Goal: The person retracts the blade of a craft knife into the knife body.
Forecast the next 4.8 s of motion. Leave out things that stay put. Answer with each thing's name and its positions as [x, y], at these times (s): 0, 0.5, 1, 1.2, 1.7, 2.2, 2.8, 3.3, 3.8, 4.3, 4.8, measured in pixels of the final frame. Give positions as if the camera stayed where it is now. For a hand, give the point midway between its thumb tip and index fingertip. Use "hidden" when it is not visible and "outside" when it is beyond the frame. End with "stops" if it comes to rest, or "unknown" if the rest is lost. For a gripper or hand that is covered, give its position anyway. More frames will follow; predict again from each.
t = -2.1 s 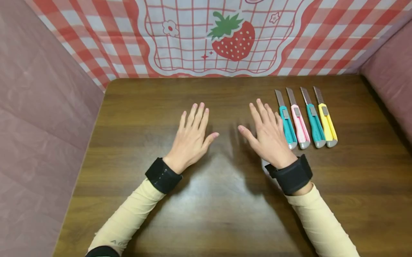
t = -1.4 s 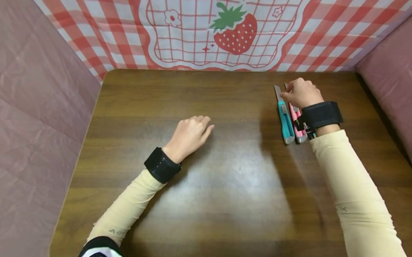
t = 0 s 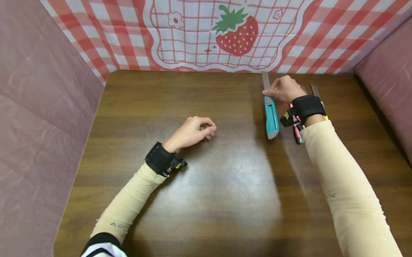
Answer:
teal craft knife: [270, 114] [231, 108] [227, 113] [225, 113] [223, 114] [224, 114] [224, 115] [225, 112] [227, 108] [227, 110] [226, 113]
left hand: [219, 129] [224, 125] [227, 134] [226, 135] [225, 135] [225, 135] [225, 136] [224, 133] [223, 131] [225, 132] [226, 134]
right hand: [270, 95] [234, 89] [229, 93] [228, 94] [226, 100] [226, 100] [226, 101] [227, 98] [229, 97] [229, 99] [228, 102]

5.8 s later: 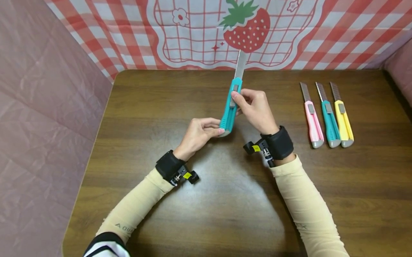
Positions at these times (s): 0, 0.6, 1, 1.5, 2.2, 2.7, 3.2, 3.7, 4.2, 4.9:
teal craft knife: [232, 106] [232, 107] [231, 107] [229, 105] [229, 104] [228, 104] [227, 101] [226, 101] stops
right hand: [235, 97] [236, 99] [234, 100] [232, 98] [230, 100] [229, 101] stops

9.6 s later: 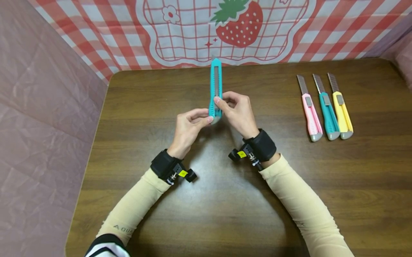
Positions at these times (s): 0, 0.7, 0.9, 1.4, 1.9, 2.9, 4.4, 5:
teal craft knife: [216, 91] [218, 92] [218, 92] [216, 91] [217, 90] [216, 91] [209, 101] [182, 108]
left hand: [216, 115] [217, 115] [217, 115] [216, 114] [215, 114] [216, 115] [208, 109] [172, 97]
right hand: [219, 100] [220, 100] [220, 101] [219, 101] [218, 100] [217, 102] [214, 108] [189, 112]

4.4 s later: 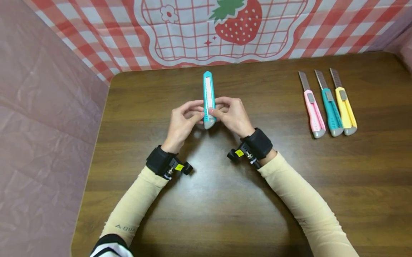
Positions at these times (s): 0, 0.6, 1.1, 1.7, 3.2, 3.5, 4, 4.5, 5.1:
teal craft knife: [209, 100] [183, 107] [176, 103] stops
pink craft knife: [313, 112] [313, 112] [313, 112] [313, 112] [313, 112] [311, 110] [304, 109] [255, 102] [225, 102]
left hand: [208, 108] [172, 97] [165, 96] [165, 96] [205, 106] [209, 109] [210, 110] [215, 111] [224, 119]
right hand: [214, 107] [189, 111] [180, 107] [179, 109] [313, 88] [314, 93] [304, 96] [257, 85] [229, 86]

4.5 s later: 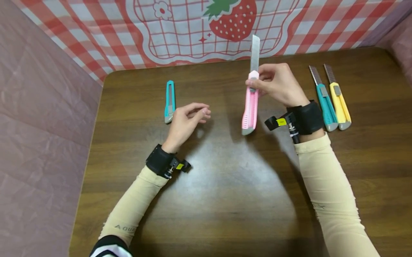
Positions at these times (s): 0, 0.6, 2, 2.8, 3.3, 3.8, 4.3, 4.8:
pink craft knife: [251, 100] [221, 101] [224, 101] [224, 101] [222, 98] [224, 99] stops
left hand: [212, 109] [220, 118] [224, 123] stops
right hand: [253, 83] [225, 84] [227, 84] [226, 84] [225, 83] [227, 86] stops

